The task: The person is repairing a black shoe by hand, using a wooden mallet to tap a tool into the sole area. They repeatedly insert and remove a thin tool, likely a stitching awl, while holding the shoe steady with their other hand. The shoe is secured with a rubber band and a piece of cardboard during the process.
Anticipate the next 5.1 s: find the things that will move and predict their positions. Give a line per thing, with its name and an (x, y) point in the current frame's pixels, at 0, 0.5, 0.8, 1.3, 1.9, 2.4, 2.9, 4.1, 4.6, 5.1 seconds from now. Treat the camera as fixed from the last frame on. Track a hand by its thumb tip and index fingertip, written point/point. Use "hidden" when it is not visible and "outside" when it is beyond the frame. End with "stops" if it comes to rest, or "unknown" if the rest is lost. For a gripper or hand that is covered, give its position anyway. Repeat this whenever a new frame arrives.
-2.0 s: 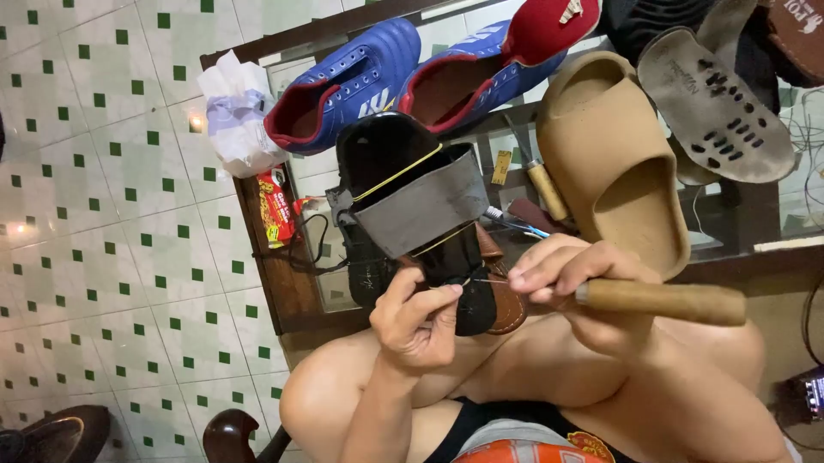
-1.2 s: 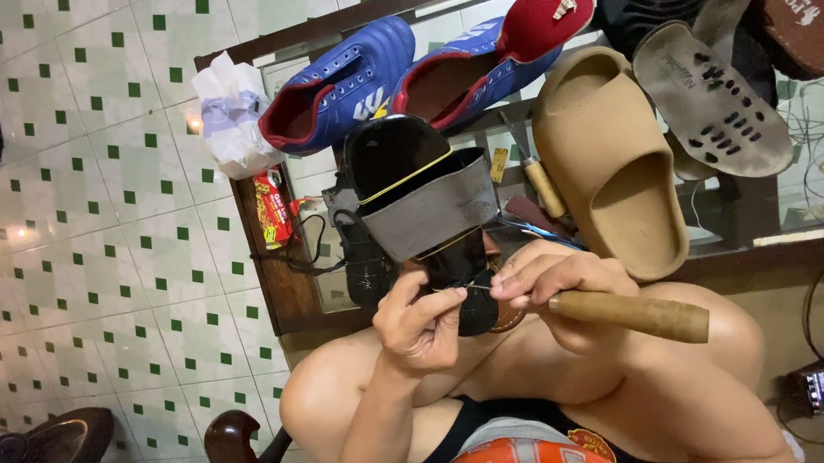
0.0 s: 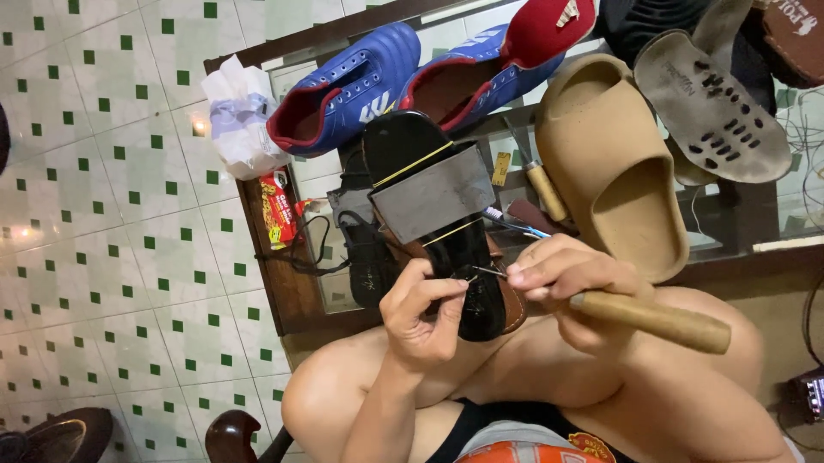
black sandal with grey strap: (435, 219) (432, 215) (401, 205) (408, 205) (433, 199) (438, 205) (434, 223) (437, 220) (430, 229) (450, 218)
wooden-handled stitching awl: (608, 307) (609, 295) (529, 188) (490, 194) (496, 199) stops
left hand: (461, 280)/(471, 289) (462, 277)/(470, 284) (433, 260)/(442, 265) (443, 260)/(450, 266) (451, 263)/(439, 252) (460, 249)/(460, 247) (450, 264)/(450, 268) (445, 279)/(440, 263) (431, 255)/(435, 256) (446, 285)/(437, 277)
right hand: (536, 292)/(555, 305) (528, 286)/(555, 295) (514, 234)/(527, 207) (503, 200)/(497, 189) (476, 259)/(469, 252) (481, 264)/(484, 262) (477, 274)/(486, 269) (486, 255)/(487, 266) (478, 263)/(488, 273) (498, 252)/(507, 262)

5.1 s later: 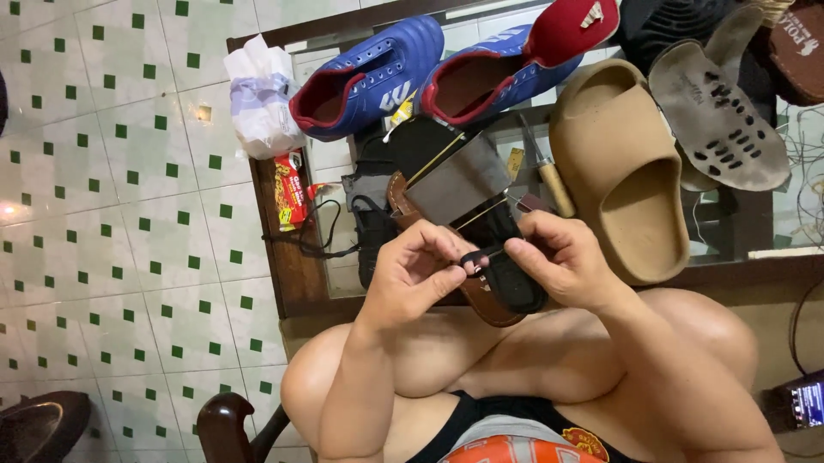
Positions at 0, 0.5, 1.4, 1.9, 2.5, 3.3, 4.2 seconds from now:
left hand: (465, 271)/(456, 263) (464, 267)/(462, 237) (457, 256)/(441, 242) (474, 249)/(470, 260) (400, 219)/(389, 234) (393, 221)/(405, 238) (481, 242)/(472, 257)

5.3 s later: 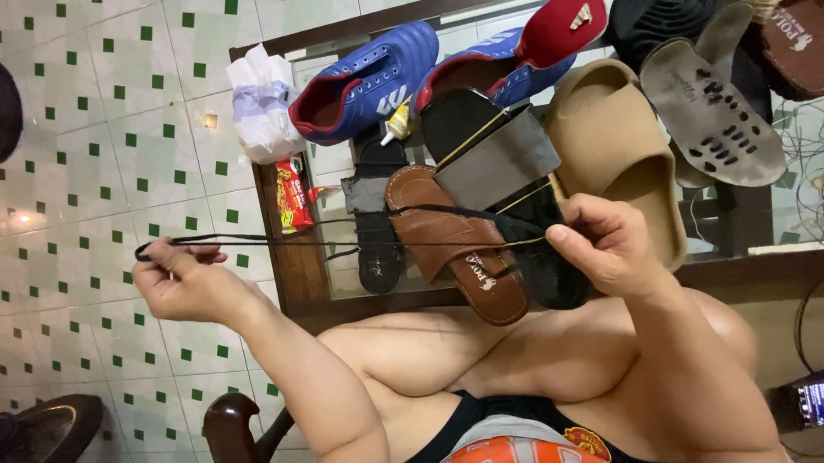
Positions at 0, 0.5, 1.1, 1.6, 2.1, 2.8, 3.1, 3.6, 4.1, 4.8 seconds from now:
black sandal with grey strap: (505, 193) (509, 198) (498, 204) (493, 202) (489, 207) (495, 203) (499, 194) (468, 215) (460, 211) (477, 184)
left hand: (148, 244)/(172, 246) (488, 251)/(489, 243) (463, 249)/(492, 239) (517, 311)/(516, 280) (486, 260)/(493, 246) (256, 238)/(267, 235) (299, 242)/(265, 215) (444, 241)/(423, 259) (419, 263)/(432, 282) (525, 348)/(523, 346)
right hand: (556, 233)/(566, 242) (563, 235)/(566, 247) (549, 240)/(551, 250) (545, 234)/(548, 248) (539, 242)/(542, 258) (546, 234)/(551, 247) (545, 229)/(548, 243) (529, 249)/(519, 258) (501, 262)/(493, 247) (521, 247)/(507, 225)

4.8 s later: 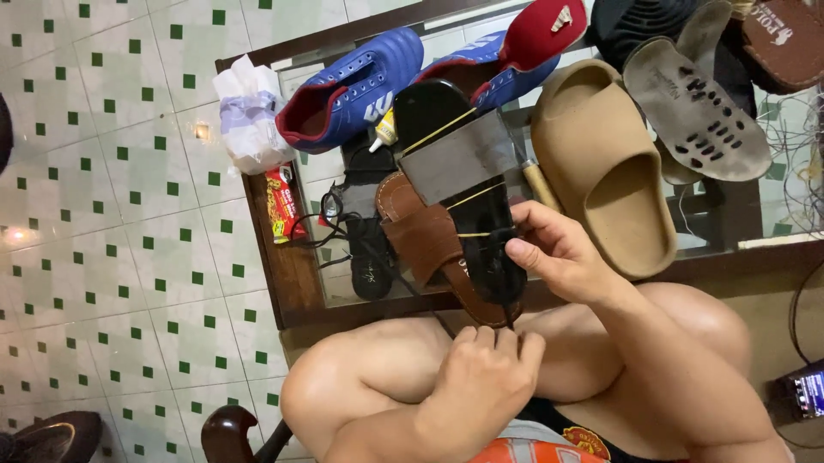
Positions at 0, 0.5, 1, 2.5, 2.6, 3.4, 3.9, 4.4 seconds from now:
black sandal with grey strap: (466, 188) (470, 182) (475, 185) (450, 206) (447, 210) (402, 192) (407, 194) (445, 199)
wooden-handled stitching awl: hidden hidden hidden (499, 200) (499, 200) (498, 200) (512, 192) (594, 269)
left hand: (519, 351)/(517, 349) (536, 361)/(529, 362) (523, 412)/(528, 378) (494, 283)/(490, 256) (495, 287)/(487, 255) (456, 283)/(439, 233) (468, 292)/(448, 244) (484, 311)/(474, 257)
right hand: (512, 250)/(497, 228) (515, 253)/(504, 228) (512, 255)/(509, 232) (494, 264)/(479, 243) (491, 263)/(477, 244) (519, 227)/(526, 214) (524, 216)/(532, 211) (529, 285)/(539, 280)

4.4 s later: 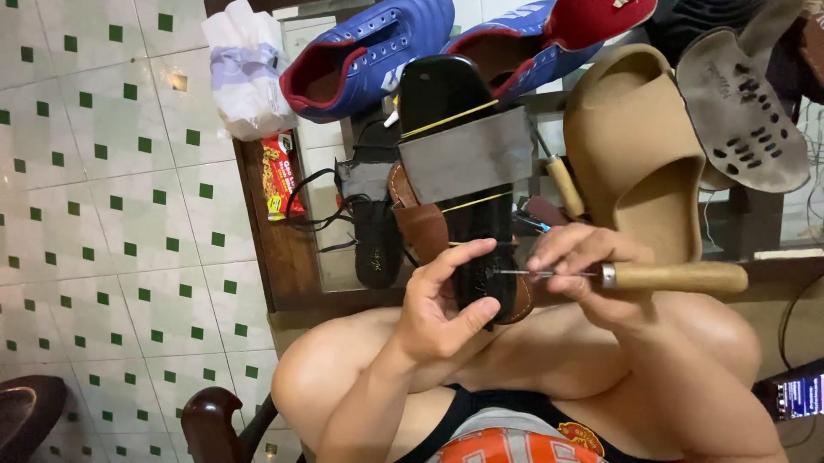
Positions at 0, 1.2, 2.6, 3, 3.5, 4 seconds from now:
wooden-handled stitching awl: (631, 275) (632, 287) (625, 279) (623, 307) (631, 283) (634, 287)
left hand: (502, 310)/(494, 250) (505, 311)/(495, 255) (495, 293)/(501, 256) (497, 291)/(498, 256) (501, 294)/(500, 256) (500, 298)/(500, 257)
right hand: (554, 286)/(565, 281) (550, 293)/(562, 289) (534, 287)/(538, 283) (515, 296)/(524, 292) (531, 287)/(539, 289) (539, 287)/(541, 281)

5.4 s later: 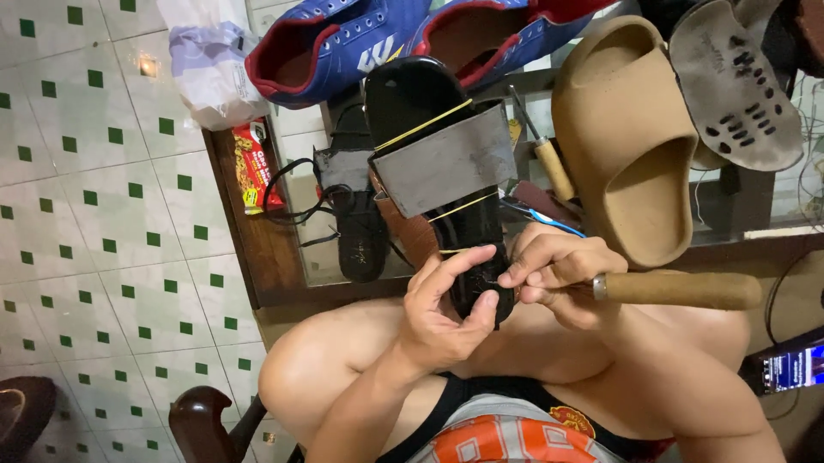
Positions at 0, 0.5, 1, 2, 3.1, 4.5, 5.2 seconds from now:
black sandal with grey strap: (448, 189) (451, 190) (446, 190) (448, 193) (439, 191) (403, 185) (402, 190)
wooden-handled stitching awl: (628, 288) (632, 283) (625, 289) (619, 287) (614, 293) (583, 206) (503, 179)
left hand: (490, 294)/(487, 253) (493, 299)/(489, 257) (492, 296)/(487, 253) (492, 298)/(489, 258) (493, 292)/(488, 249) (473, 286)/(458, 238) (475, 287)/(462, 242)
right hand: (524, 293)/(532, 293) (530, 284)/(533, 277) (522, 292)/(528, 290) (519, 287)/(525, 285) (514, 287)/(522, 282) (540, 195)/(555, 196) (545, 161)/(547, 159)

